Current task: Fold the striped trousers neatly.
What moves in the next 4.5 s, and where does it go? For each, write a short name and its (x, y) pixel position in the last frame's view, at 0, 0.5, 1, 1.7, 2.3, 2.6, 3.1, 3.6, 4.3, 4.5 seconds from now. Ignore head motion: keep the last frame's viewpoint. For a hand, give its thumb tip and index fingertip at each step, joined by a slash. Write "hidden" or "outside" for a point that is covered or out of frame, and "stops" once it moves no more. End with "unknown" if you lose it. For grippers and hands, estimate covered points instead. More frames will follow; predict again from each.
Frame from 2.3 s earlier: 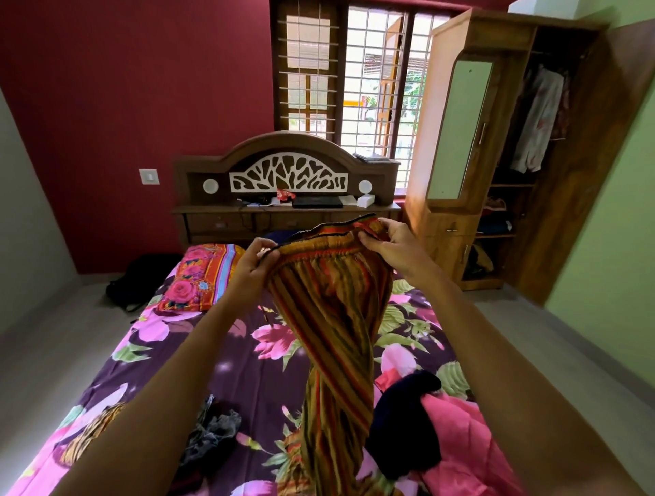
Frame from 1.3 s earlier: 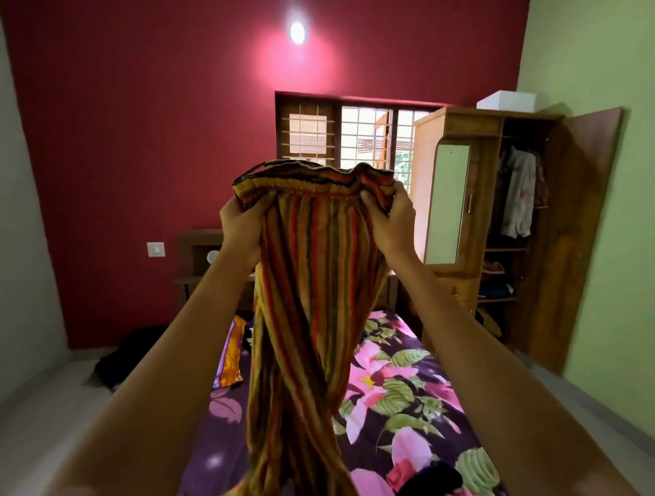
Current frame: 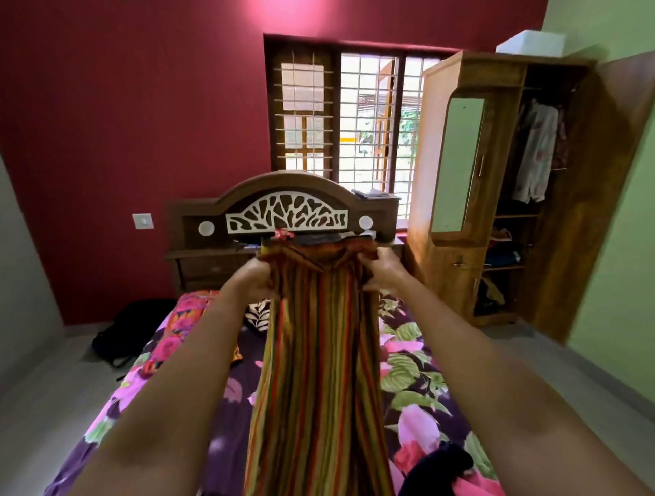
yellow and red striped trousers: (319, 373) (318, 310) outside outside outside outside outside outside outside outside
left hand: (281, 259)/(288, 260) (268, 263)/(268, 247) outside outside outside outside outside outside outside outside
right hand: (356, 252)/(357, 251) (376, 249)/(373, 244) outside outside outside outside outside outside outside outside

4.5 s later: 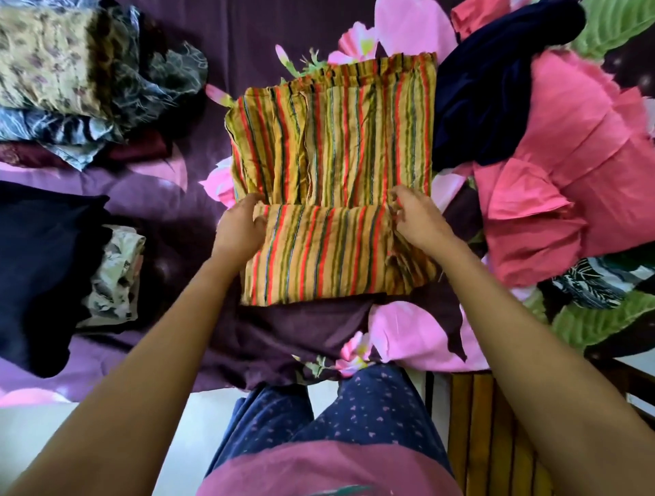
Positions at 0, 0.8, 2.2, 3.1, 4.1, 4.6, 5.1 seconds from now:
yellow and red striped trousers: (333, 189) (335, 185) (332, 238) (338, 231) (330, 232) (291, 236) (288, 243)
left hand: (258, 215)/(259, 194) (289, 284)/(311, 255) (290, 226)/(283, 201) (335, 226)/(319, 190) (359, 210)/(360, 197) (266, 226)/(266, 220) (253, 231)/(255, 221)
right hand: (402, 216)/(391, 198) (386, 269)/(362, 250) (371, 213)/(360, 197) (372, 212)/(384, 182) (376, 240)/(387, 204) (249, 297)/(244, 265) (331, 241)/(330, 236)

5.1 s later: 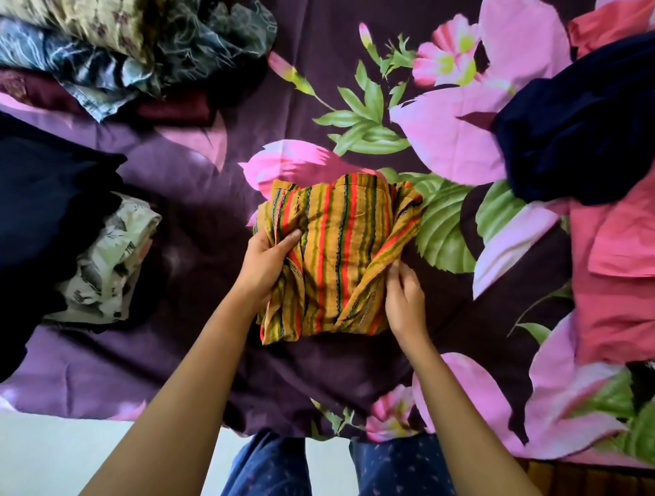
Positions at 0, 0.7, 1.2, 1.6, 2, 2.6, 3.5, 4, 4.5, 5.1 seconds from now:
yellow and red striped trousers: (336, 256) (410, 253) (414, 264) (418, 274) (563, 133) (374, 252) (365, 248) (349, 260) hidden outside
left hand: (298, 233)/(302, 221) (406, 250)/(416, 254) (404, 306)/(389, 308) (387, 286)/(371, 284) (340, 143)/(330, 132) (334, 292)/(319, 296) (318, 245)/(275, 237) (288, 227)/(284, 231) outside outside
right hand: (391, 262)/(386, 257) (528, 260)/(529, 251) (369, 246)/(383, 177) (377, 248)/(392, 230) (466, 105)/(470, 80) (406, 284)/(415, 278) (380, 245)/(440, 228) (376, 227)/(392, 218) outside outside

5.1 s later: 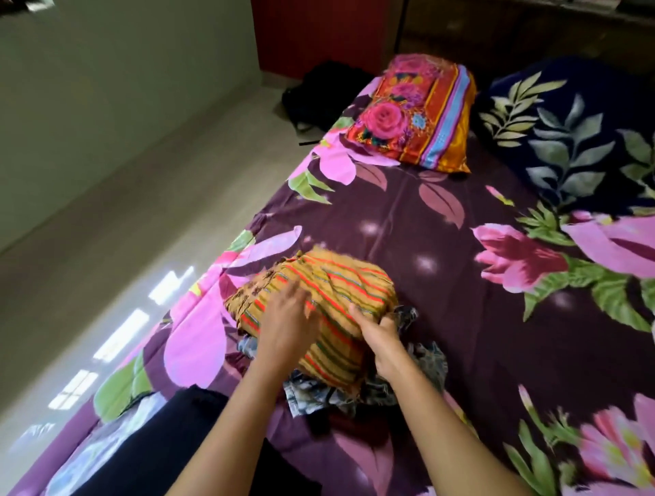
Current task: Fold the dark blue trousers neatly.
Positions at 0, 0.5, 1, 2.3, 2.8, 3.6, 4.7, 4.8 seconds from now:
yellow and red striped trousers: (327, 312) (305, 301) (289, 278) stops
left hand: (314, 307)/(306, 299) (401, 355)/(388, 341) outside outside outside unknown
right hand: (345, 298)/(358, 308) (430, 366)/(445, 338) outside outside outside unknown

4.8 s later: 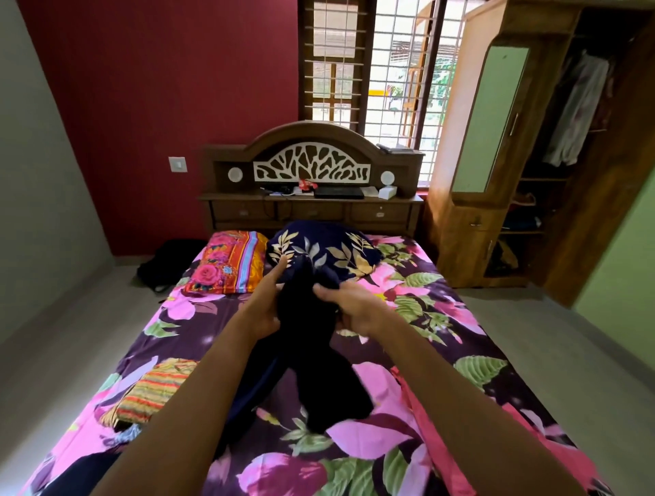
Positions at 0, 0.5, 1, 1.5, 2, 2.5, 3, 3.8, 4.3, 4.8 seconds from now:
dark blue trousers: (307, 337) (357, 305) (368, 314) (340, 312) (343, 319) (361, 285) (355, 285) (359, 300) (355, 311) (350, 322)
left hand: (294, 257)/(323, 283) (350, 302)/(347, 300) (347, 238)/(358, 238) (363, 222)/(365, 232) (313, 245)/(313, 240) (304, 163)/(307, 166) (348, 155)/(343, 147) (337, 184)/(342, 201) unknown
right hand: (311, 290)/(311, 293) (397, 234)/(397, 230) (384, 222)/(366, 239) (373, 223)/(370, 206) (394, 201)/(401, 194) (446, 142)/(421, 143) (390, 147)/(390, 155) (392, 181)/(381, 188) unknown

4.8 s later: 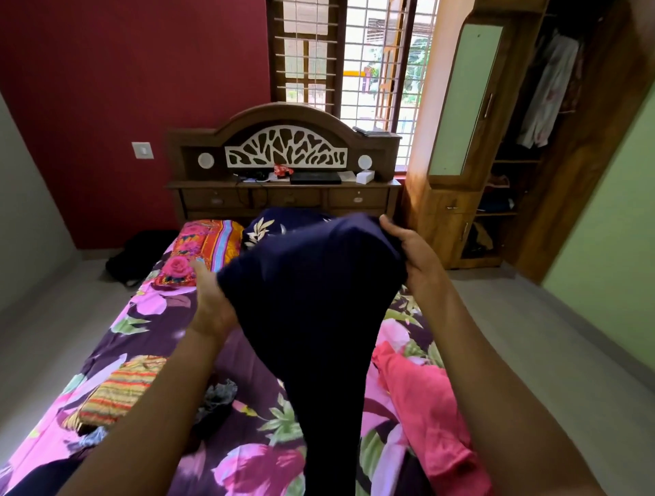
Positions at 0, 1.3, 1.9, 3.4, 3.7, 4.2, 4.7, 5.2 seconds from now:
dark blue trousers: (317, 312) (305, 369) (313, 375) (316, 313) (317, 363) (321, 482) (323, 488) (322, 491)
left hand: (208, 252)/(253, 254) (250, 295)/(250, 288) (261, 319)/(252, 320) (264, 300)/(263, 295) (256, 408)/(263, 401) outside outside outside
right hand: (379, 218)/(368, 220) (380, 292)/(379, 291) (374, 311)/(375, 305) (376, 297)/(373, 292) (378, 396)/(374, 388) outside outside outside

